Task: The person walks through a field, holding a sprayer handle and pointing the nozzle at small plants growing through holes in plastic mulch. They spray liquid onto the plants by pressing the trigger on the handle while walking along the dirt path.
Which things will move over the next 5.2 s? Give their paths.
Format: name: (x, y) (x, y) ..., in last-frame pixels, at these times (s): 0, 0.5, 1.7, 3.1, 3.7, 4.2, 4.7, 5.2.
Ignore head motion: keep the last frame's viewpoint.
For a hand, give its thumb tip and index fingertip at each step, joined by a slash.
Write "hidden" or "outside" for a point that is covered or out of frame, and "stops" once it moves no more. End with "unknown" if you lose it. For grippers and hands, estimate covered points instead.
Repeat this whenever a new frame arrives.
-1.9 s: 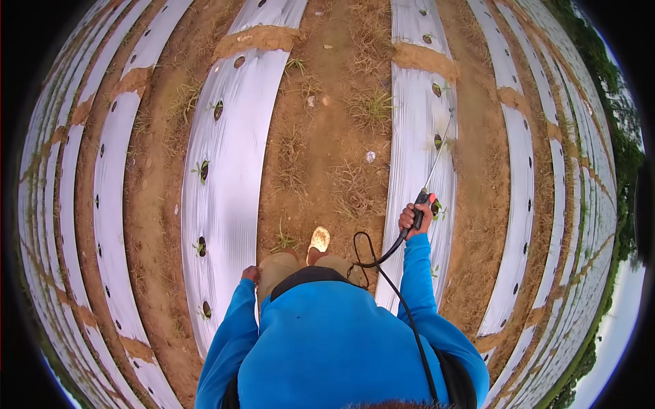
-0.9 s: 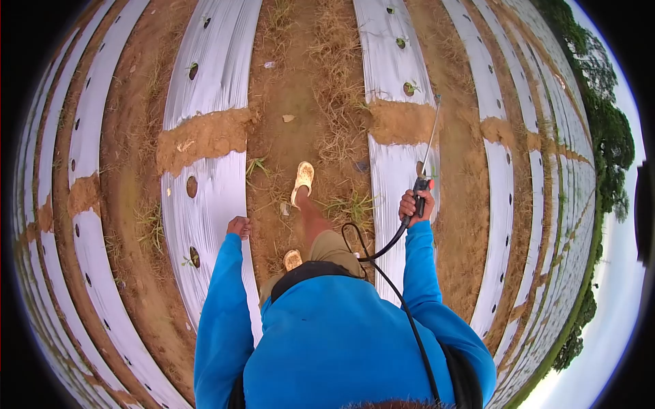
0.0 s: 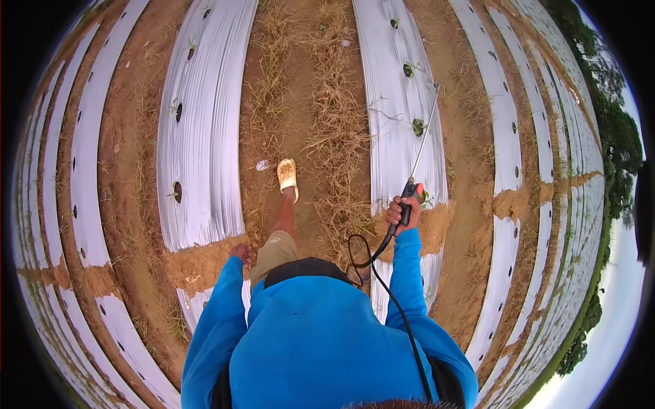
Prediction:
sprayer wand with black handle: (409, 185) (404, 56) outside outside outside outside outside outside
left hand: (248, 246)/(250, 249) (254, 71)/(256, 76) outside/(266, 3) outside outside outside outside outside
right hand: (406, 199)/(400, 202) (402, 65)/(398, 69) outside outside outside outside outside outside

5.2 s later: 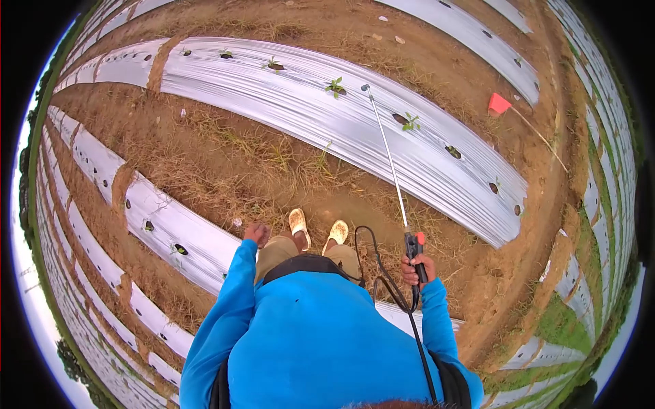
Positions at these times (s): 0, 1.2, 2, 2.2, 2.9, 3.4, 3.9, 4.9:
sprayer wand with black handle: (409, 238) (195, 90) (126, 68) (118, 68) (98, 73) (89, 70) (80, 75) (74, 74)
left hand: (262, 226)/(266, 230) (189, 193)/(194, 194) (137, 163)/(141, 163) (137, 160)/(139, 160) (103, 138)/(105, 138) (97, 133)/(100, 134) (88, 122)/(88, 121) (75, 114)/(76, 113)
right hand: (414, 261)/(409, 262) (200, 97)/(202, 101) (128, 71)/(128, 72) (120, 70)/(121, 71) (99, 74)/(99, 76) (89, 71)/(89, 72) (80, 75)/(80, 76) (74, 75)/(74, 75)

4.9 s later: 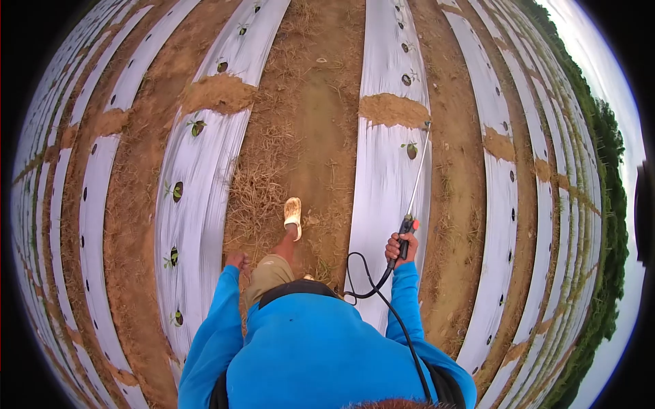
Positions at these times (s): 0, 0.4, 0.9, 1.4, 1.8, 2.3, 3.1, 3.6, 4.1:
sprayer wand with black handle: (407, 222) (408, 114) (402, 46) outside outside outside outside outside outside
left hand: (242, 254)/(246, 256) (268, 160)/(269, 164) (279, 80)/(280, 84) (295, 41)/(298, 42) (314, 0)/(314, 3) outside outside outside outside
right hand: (403, 235)/(399, 239) (407, 123)/(403, 126) (402, 49)/(398, 50) (395, 2)/(392, 3) outside outside outside outside outside

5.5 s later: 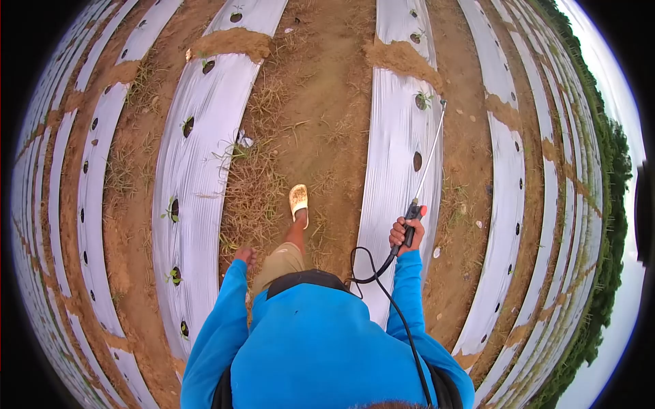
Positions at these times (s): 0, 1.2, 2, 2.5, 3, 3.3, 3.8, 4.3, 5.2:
sprayer wand with black handle: (413, 208) outside outside outside outside outside outside outside outside
left hand: (252, 248)/(254, 251) (291, 24)/(291, 28) outside outside outside outside outside outside outside
right hand: (410, 221)/(405, 223) outside outside outside outside outside outside outside outside

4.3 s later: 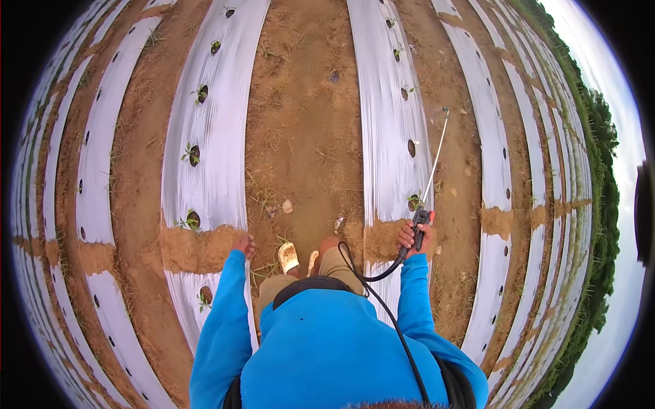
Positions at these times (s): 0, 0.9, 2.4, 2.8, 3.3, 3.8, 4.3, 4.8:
sprayer wand with black handle: (420, 214) (396, 20) outside outside outside outside outside outside
left hand: (249, 237)/(252, 240) (269, 64)/(271, 68) outside outside outside outside outside outside
right hand: (421, 226)/(413, 227) (396, 24)/(392, 25) outside outside outside outside outside outside

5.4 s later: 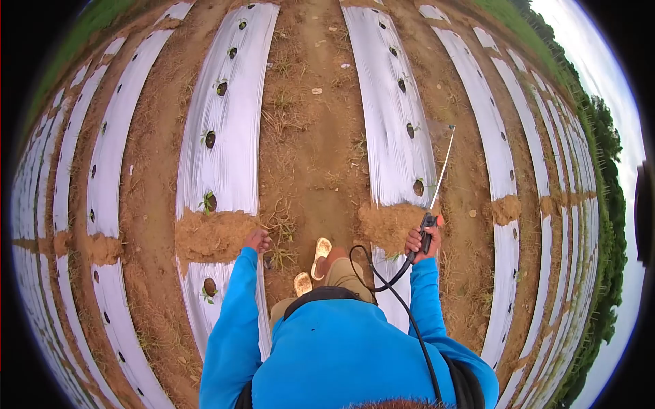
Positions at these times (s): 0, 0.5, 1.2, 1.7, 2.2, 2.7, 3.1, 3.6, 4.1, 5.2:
sprayer wand with black handle: (427, 219) (398, 73) (395, 16) outside outside outside outside outside outside outside
left hand: (262, 230)/(265, 233) (258, 168)/(261, 171) (307, 45)/(306, 49) (295, 25)/(296, 27) (289, 5)/(287, 11) outside outside outside outside outside
right hand: (428, 229)/(421, 231) (396, 79)/(392, 81) (396, 18)/(393, 19) outside outside outside outside outside outside outside

